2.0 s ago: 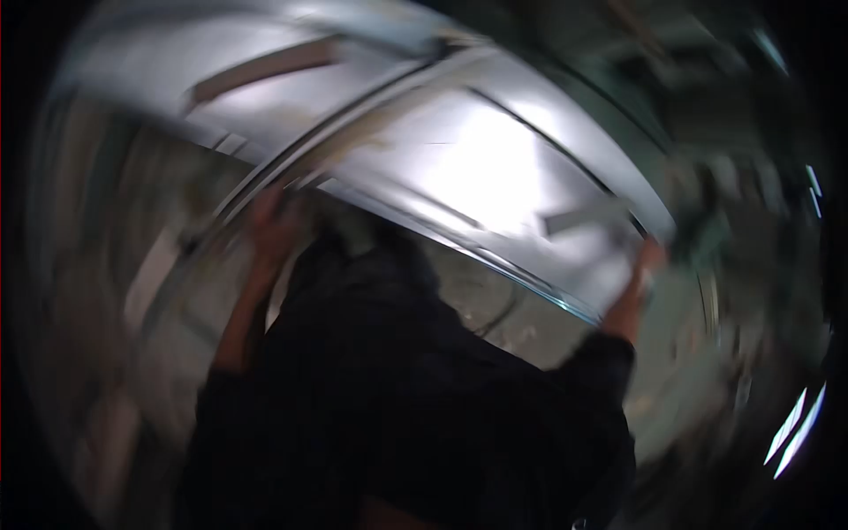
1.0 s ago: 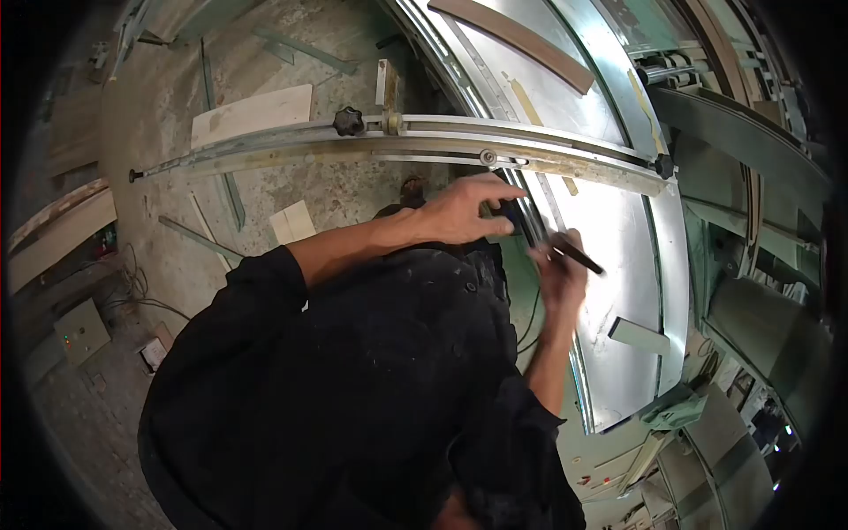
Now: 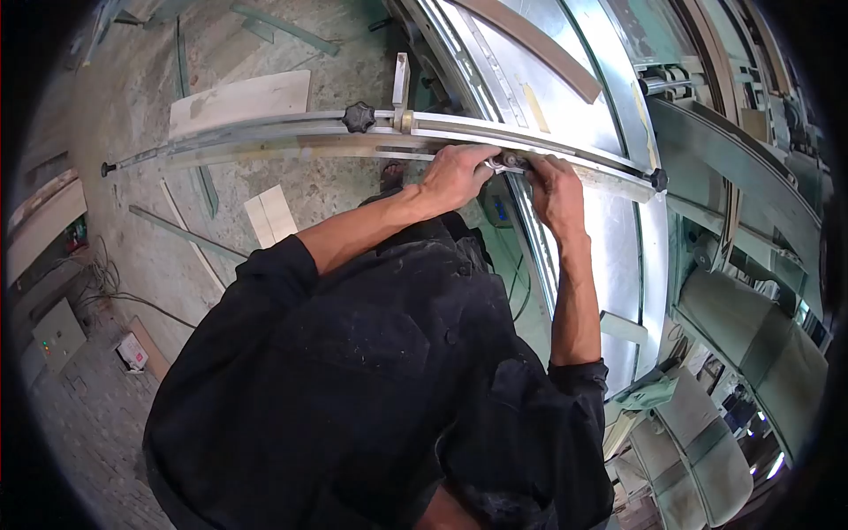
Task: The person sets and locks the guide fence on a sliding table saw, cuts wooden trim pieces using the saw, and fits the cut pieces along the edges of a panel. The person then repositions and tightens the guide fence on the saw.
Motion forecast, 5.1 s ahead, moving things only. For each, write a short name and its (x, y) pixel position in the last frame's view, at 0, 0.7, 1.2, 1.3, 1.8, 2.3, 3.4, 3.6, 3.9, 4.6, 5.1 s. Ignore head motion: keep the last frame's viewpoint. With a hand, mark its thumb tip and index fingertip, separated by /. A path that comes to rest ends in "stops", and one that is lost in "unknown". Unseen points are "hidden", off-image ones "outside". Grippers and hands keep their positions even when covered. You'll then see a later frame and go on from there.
ratchet wrench with black handle: (519, 164) (514, 175) (501, 180) (497, 179) (488, 153) (513, 132) (469, 152) (504, 153) (522, 179) (523, 169) (475, 135)
left hand: (486, 168)/(498, 147) (490, 170)/(497, 150) (493, 180)/(501, 204) (489, 195)/(486, 200) (470, 157)/(457, 156) (503, 136)/(493, 116) (423, 172)/(424, 164) (393, 181)/(395, 173) (342, 181)/(343, 177) (312, 170)/(312, 174) (310, 167)/(309, 175)
right hand: (532, 174)/(528, 154) (511, 184)/(517, 187) (502, 172)/(503, 191) (500, 170)/(494, 193) (509, 166)/(516, 162) (502, 157)/(513, 157) (461, 159)/(473, 142) (509, 110)/(516, 98) (527, 189)/(542, 169) (540, 162)/(550, 156) (475, 134)/(490, 120)

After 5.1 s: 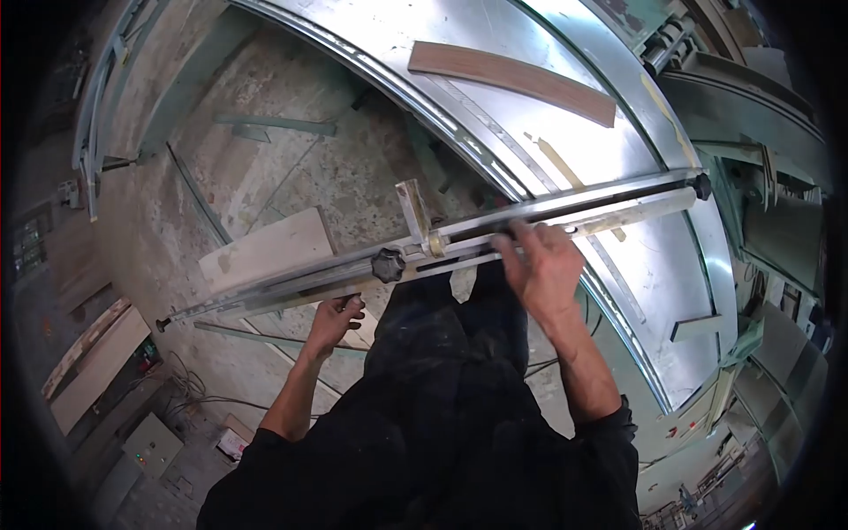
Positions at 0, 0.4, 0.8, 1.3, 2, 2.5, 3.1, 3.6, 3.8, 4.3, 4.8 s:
ratchet wrench with black handle: (507, 232) (563, 245) (542, 266) (521, 246) (565, 253) (540, 260) stops
long metal guide fence: (443, 249) (443, 249) (443, 249) (443, 249) (464, 235) (458, 212) (470, 226) (434, 238) (460, 237) (460, 219) (444, 235)
brown wooden strip: (517, 76) (517, 76) (529, 77) (548, 64) stops
left hand: (359, 298)/(360, 298) (333, 304)/(360, 300) (440, 88)/(443, 74) (379, 65)/(382, 54) (365, 223)/(364, 221) (355, 213)/(354, 211) (366, 238)/(369, 224) (282, 268)/(289, 265) (274, 268)/(296, 254) (271, 245)/(288, 236) (274, 242)/(288, 233)
right hand: (508, 240)/(519, 221) (583, 251)/(585, 234) (532, 305)/(539, 268) (505, 263)/(518, 233) (586, 250)/(594, 251) (582, 302)/(590, 293) (654, 329)/(664, 321) (693, 231)/(705, 220) (696, 188)/(709, 179) (697, 191)/(710, 191) (565, 252)/(575, 230)

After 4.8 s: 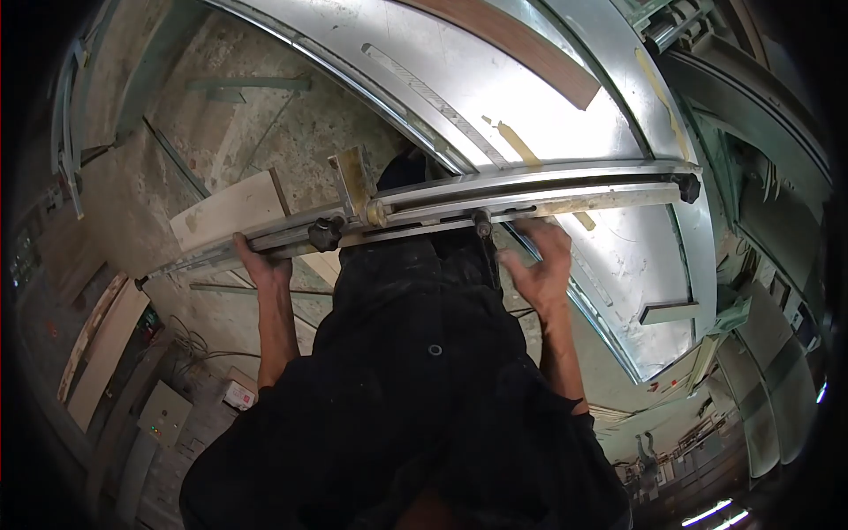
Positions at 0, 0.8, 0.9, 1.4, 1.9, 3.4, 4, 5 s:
ratchet wrench with black handle: (489, 245) (487, 242) (489, 240) (482, 242) (454, 247) (449, 244) (444, 237) (457, 229)
long metal guide fence: (395, 213) (391, 216) (392, 216) (393, 217) (395, 213) (394, 202) (392, 188) (391, 189)
left hand: (236, 234)/(250, 219) (237, 234)/(252, 218) (236, 236)/(248, 221) (231, 239)/(248, 218) (221, 246)/(243, 216) (217, 215)/(236, 194) (211, 198)/(231, 178) (209, 196)/(234, 178)
right hand: (510, 246)/(524, 222) (476, 244)/(490, 244) (475, 244)/(488, 247) (470, 244)/(474, 250) (473, 225)/(444, 242) (449, 223)/(436, 237) (444, 213)/(428, 227) (443, 218)/(433, 233)

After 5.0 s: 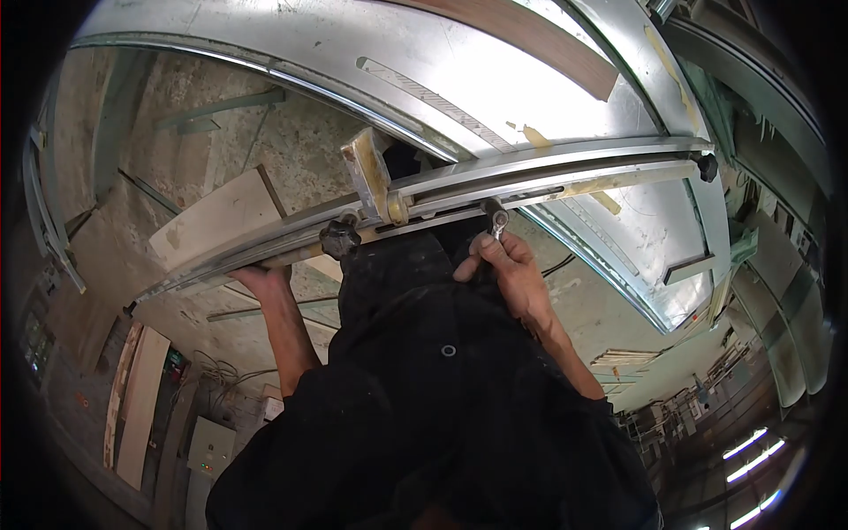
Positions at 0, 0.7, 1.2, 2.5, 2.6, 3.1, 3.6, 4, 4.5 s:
ratchet wrench with black handle: (493, 240) (494, 241) (489, 232) (486, 223) (483, 224) (480, 221) (477, 221) (471, 218) (469, 214)
long metal guide fence: (411, 204) (414, 213) hidden (409, 188) (411, 187) (414, 183) (411, 175) (400, 236) (400, 236)
right hand: (481, 236)/(472, 252) (477, 238)/(469, 256) (477, 234)/(468, 252) (475, 227)/(465, 245) (474, 226)/(462, 244) (472, 225)/(461, 241) (470, 220)/(460, 237) (472, 215)/(458, 223) (468, 204)/(455, 215)

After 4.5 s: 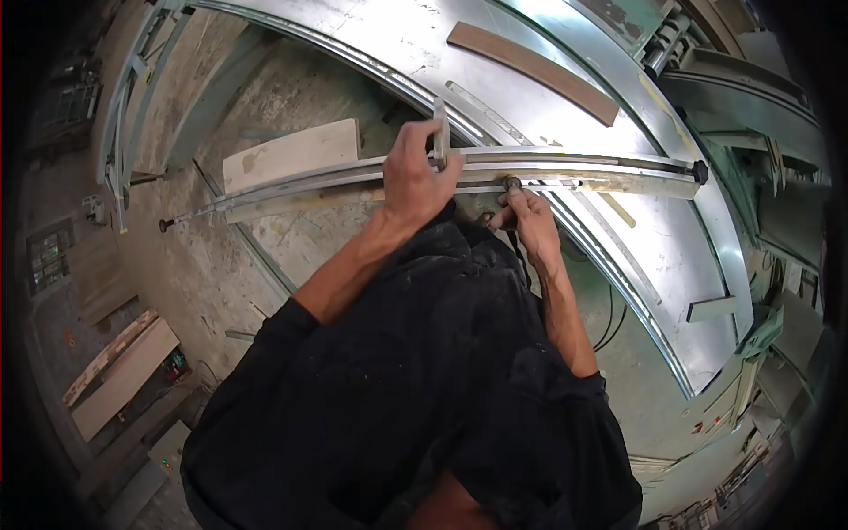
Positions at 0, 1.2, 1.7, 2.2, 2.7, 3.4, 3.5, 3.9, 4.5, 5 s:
long metal guide fence: (469, 170) (470, 193) (469, 198) (463, 204) (461, 206) (458, 202) (456, 198) (445, 187) (439, 173) (433, 172)
left hand: (454, 155)/(439, 127) (264, 185)/(291, 175) (271, 177)/(295, 173) (270, 181)/(297, 179) (272, 181)/(297, 181) (277, 180)/(298, 178) (277, 181)/(298, 177) (276, 186)/(297, 181) (279, 186)/(302, 179) (283, 185)/(305, 178)
right hand: (511, 190)/(500, 204) (513, 185)/(500, 199) (511, 184)/(501, 205) (510, 187)/(500, 211) (505, 193)/(507, 212) (506, 195)/(511, 202) (506, 194)/(511, 202) (506, 197)/(510, 201) (507, 206)/(512, 208) (507, 210)/(515, 210)

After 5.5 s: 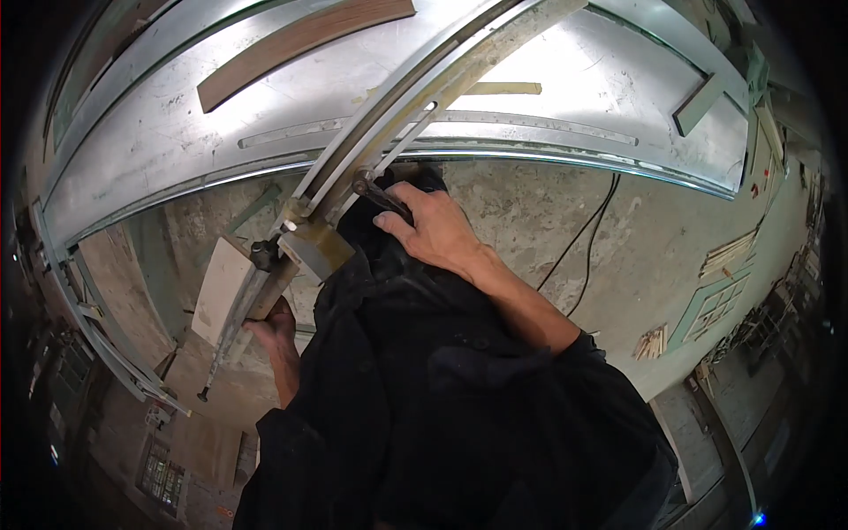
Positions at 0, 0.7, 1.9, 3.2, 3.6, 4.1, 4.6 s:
long metal guide fence: (318, 193) (301, 189) (303, 191) (306, 201) (308, 203) (316, 201) (341, 177)
left hand: (237, 318)/(252, 291) (235, 309)/(252, 285) (237, 312)/(259, 282) (237, 316)/(255, 281) (239, 316)/(256, 284) (236, 316)/(252, 284) (284, 232)/(270, 229)
right hand: (382, 219)/(393, 203) (387, 222)/(398, 206) (388, 220)/(397, 205) (550, 121)/(566, 137) (521, 117)/(538, 132) (479, 116)/(499, 127) (468, 122)/(483, 123)

